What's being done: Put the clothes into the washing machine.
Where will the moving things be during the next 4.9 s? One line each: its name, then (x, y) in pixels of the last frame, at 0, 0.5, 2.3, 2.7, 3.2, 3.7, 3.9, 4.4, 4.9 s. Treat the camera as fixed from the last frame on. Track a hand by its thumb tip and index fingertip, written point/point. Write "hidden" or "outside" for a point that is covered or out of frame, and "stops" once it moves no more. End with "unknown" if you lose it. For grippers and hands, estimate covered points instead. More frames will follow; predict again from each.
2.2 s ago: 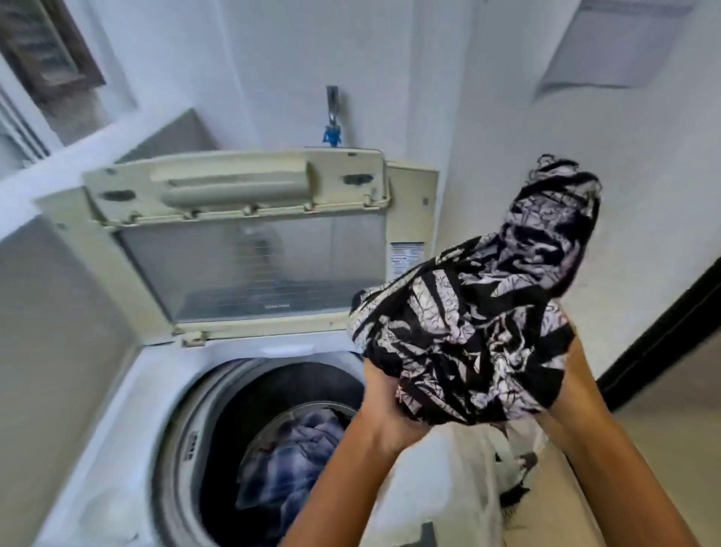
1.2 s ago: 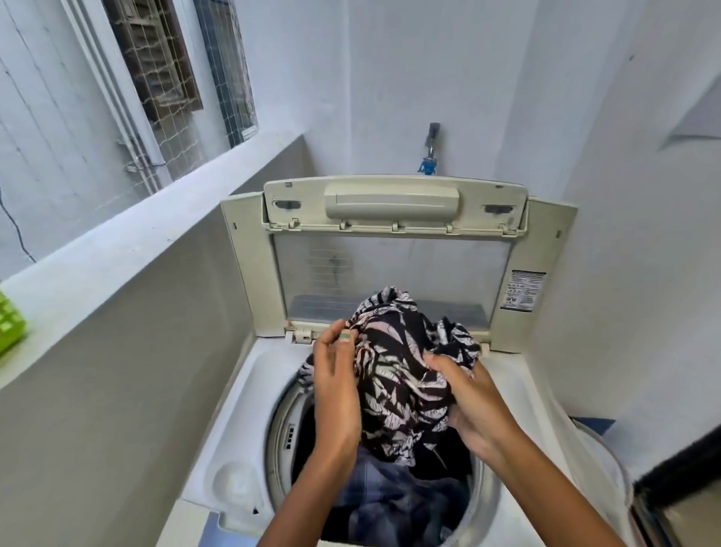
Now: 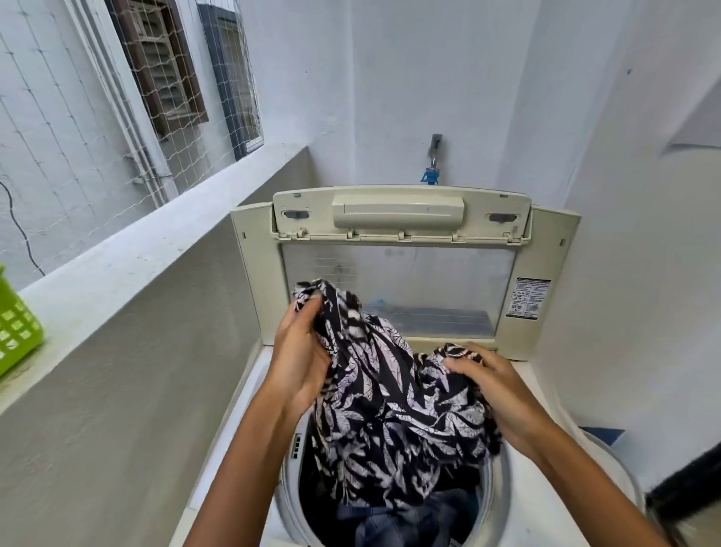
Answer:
black and white leaf-print garment: (389, 412) (415, 393) (374, 345) (388, 462) (383, 438) (377, 441) stops
left hand: (322, 295)/(335, 291) (423, 356)/(410, 314) (297, 229)/(297, 200) (349, 441)/(336, 445) (364, 451)/(340, 424) (405, 464)/(409, 459) (487, 450)/(491, 443) (713, 465)/(694, 446) (588, 517)/(573, 509)
right hand: (435, 363)/(442, 348) (486, 266)/(477, 260) (439, 267)/(440, 238) (453, 426)/(438, 415) (425, 454)/(418, 448) (447, 465)/(437, 460) (502, 448)/(489, 440) (690, 459)/(682, 451) (609, 501)/(603, 504)

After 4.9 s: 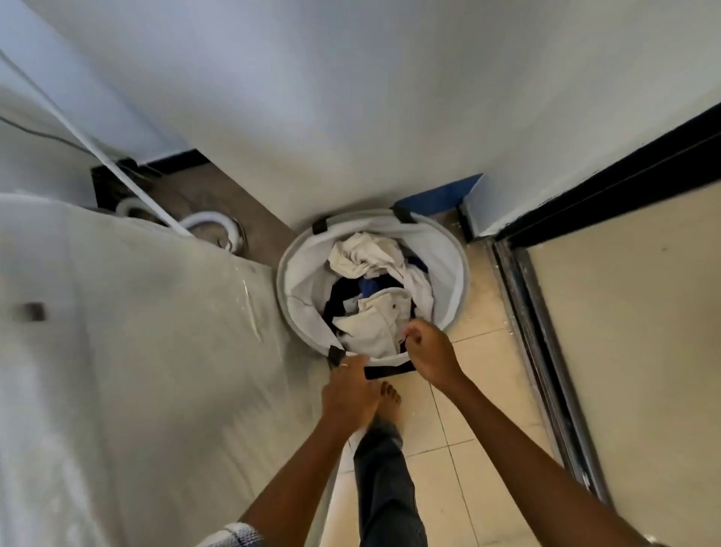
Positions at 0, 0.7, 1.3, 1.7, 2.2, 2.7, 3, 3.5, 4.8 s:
cream buttoned shirt: (375, 321) (361, 338) (379, 272) (237, 448) hidden hidden hidden hidden outside
left hand: (375, 379)/(368, 359) (366, 354)/(366, 354) (328, 269)/(337, 267) outside unknown
right hand: (411, 337)/(405, 341) (376, 352)/(385, 340) (374, 319)/(376, 275) unknown

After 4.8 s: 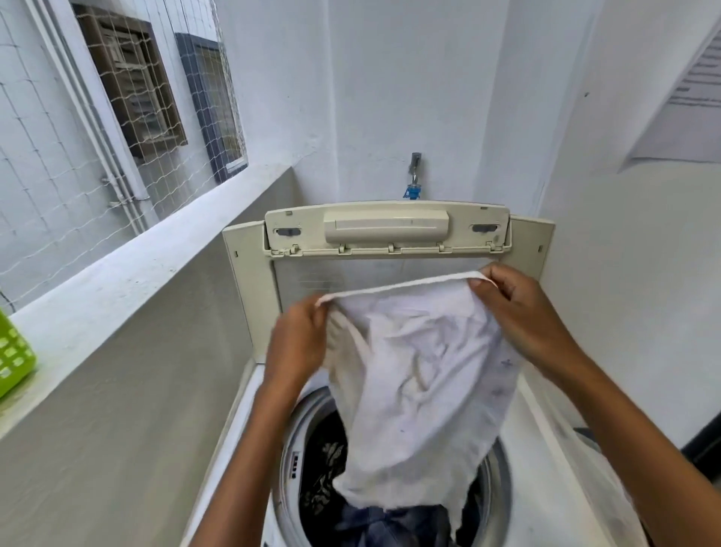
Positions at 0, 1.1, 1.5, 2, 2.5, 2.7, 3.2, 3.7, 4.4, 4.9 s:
cream buttoned shirt: (417, 389) (387, 438) (348, 470) (345, 496) stops
white T-shirt: hidden hidden hidden hidden (547, 468) (547, 468) (547, 468) (519, 461) (574, 445) (625, 412)
left hand: (322, 300)/(334, 307) (385, 337)/(395, 343) (361, 399)/(358, 384) (370, 471)/(375, 463) (562, 464)/(574, 451) (674, 454)/(682, 440) (628, 491)/(612, 481) (552, 497)/(536, 497) (530, 440)/(534, 453) unknown
right hand: (472, 274)/(473, 296) (399, 364)/(383, 348) (353, 451)/(339, 416) (404, 475)/(389, 472) (579, 455)/(563, 443) (659, 452)/(640, 438) (615, 484)/(607, 479) (524, 469)/(535, 456) (576, 461)/(568, 458) (650, 419)/(641, 415)

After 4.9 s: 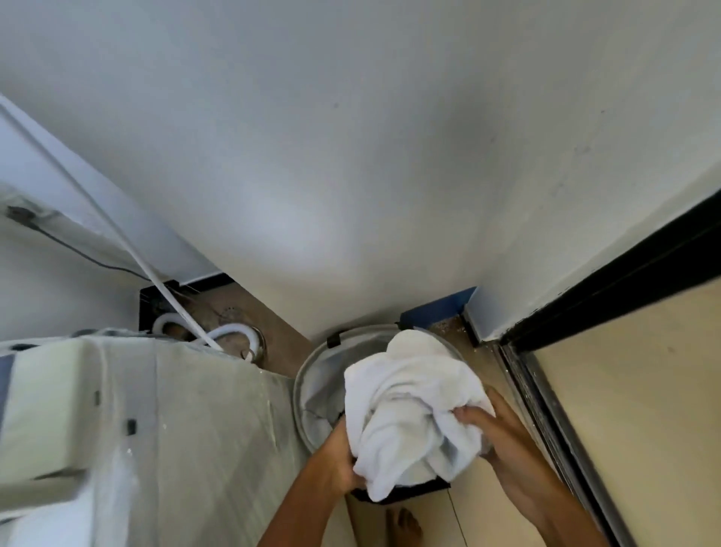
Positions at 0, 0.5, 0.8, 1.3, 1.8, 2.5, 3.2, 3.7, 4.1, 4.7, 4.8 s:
white T-shirt: (411, 412) (383, 414) outside hidden hidden hidden outside outside outside outside outside
right hand: (453, 411)/(450, 383) (477, 418)/(408, 382) outside unknown

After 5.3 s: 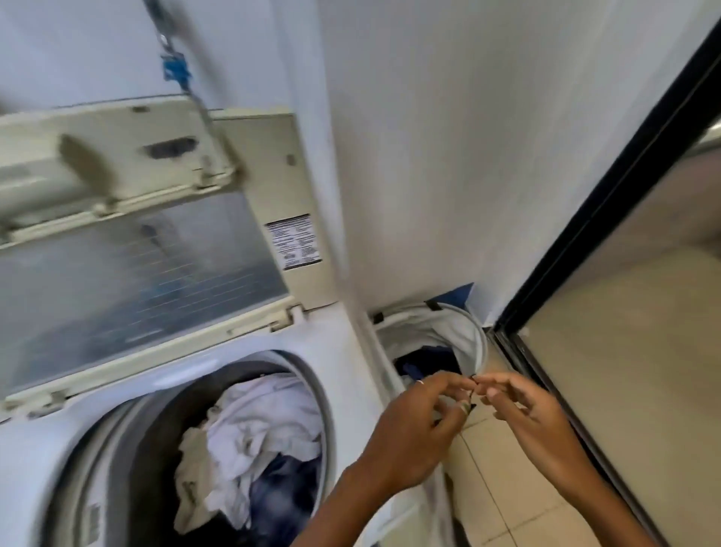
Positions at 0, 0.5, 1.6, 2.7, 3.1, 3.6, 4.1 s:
grey, blue and navy striped shirt: (428, 361) (428, 361) (429, 359) (493, 293) (368, 373) (64, 519) outside
left hand: (466, 402)/(480, 386) (489, 381)/(485, 382) (416, 363)/(418, 370) (448, 265)/(461, 269) (225, 295)/(300, 312) outside unknown
right hand: (487, 390)/(472, 381) (489, 360)/(482, 358) (434, 354)/(438, 354) (549, 258)/(540, 252) (493, 470)/(475, 432) unknown

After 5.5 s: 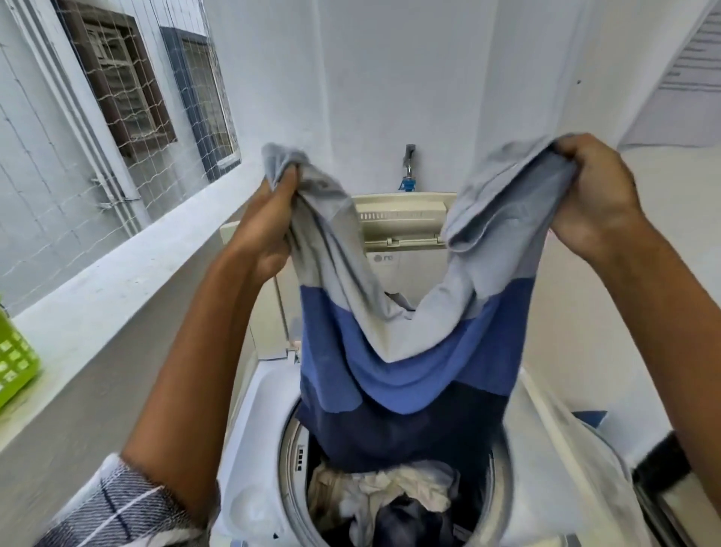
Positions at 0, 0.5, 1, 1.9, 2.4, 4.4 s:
grey, blue and navy striped shirt: (411, 350) hidden hidden (390, 467) (390, 467) hidden
black garment: (528, 473) (528, 473) (528, 473) (528, 473) (528, 473) (586, 455)

